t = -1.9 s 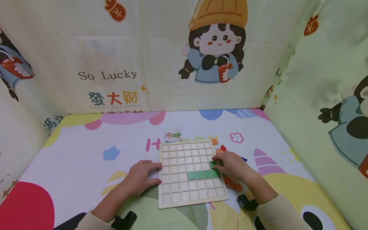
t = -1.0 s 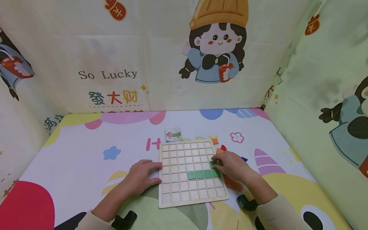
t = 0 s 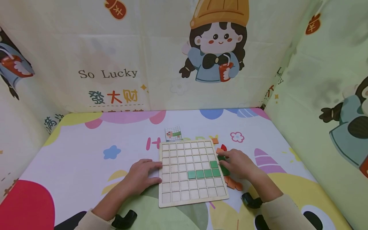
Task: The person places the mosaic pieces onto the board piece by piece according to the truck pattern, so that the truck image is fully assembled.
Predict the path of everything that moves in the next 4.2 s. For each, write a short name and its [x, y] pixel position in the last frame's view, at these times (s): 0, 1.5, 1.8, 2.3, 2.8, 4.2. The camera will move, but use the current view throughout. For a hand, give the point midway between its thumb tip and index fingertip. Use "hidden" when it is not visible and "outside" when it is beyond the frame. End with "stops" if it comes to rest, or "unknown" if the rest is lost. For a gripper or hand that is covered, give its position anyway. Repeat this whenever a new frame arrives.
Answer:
green square tile: [221, 158] [225, 159] [224, 159] [219, 158] [214, 161] [206, 164]
right hand: [219, 160] [226, 161] [225, 160] [221, 160] [215, 163] [207, 167]

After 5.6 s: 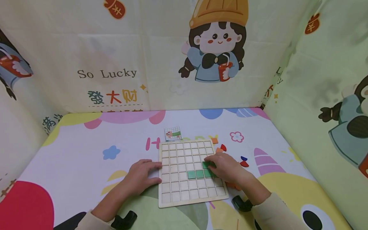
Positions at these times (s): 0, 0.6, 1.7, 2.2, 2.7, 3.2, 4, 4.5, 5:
right hand: [206, 167] [208, 165] [223, 164] [224, 165] [224, 165] stops

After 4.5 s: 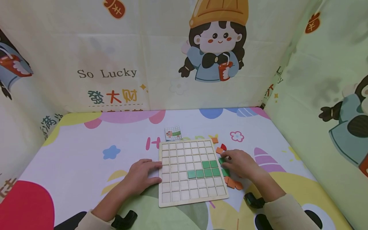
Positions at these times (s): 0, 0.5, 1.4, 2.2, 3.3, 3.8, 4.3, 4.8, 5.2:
green square tile: [222, 160] [222, 160] [217, 159] [208, 161] [201, 163] [200, 164] stops
right hand: [222, 164] [221, 164] [216, 161] [206, 162] [199, 164] [198, 166] stops

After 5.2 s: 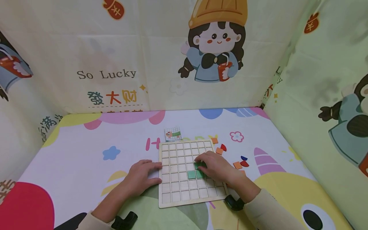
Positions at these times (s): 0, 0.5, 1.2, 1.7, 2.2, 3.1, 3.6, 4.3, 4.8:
right hand: [196, 167] [196, 168] [204, 165] [215, 163] [222, 167] [224, 170] stops

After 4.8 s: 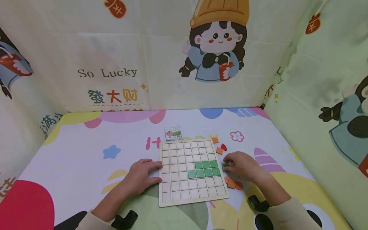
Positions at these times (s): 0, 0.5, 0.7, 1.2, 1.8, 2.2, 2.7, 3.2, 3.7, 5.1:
green square tile: [225, 167] [226, 167] [226, 166] [225, 165] [225, 164] [222, 162] [213, 163] [204, 163] [198, 165] [191, 166]
right hand: [224, 169] [225, 170] [225, 169] [225, 167] [226, 166] [224, 165] [214, 165] [205, 166] [198, 166] [190, 168]

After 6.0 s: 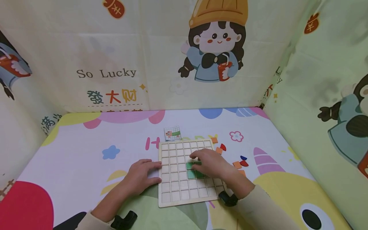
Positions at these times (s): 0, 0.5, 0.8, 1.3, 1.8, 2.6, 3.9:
right hand: [191, 165] [207, 163] [214, 166] [223, 175] [228, 182] stops

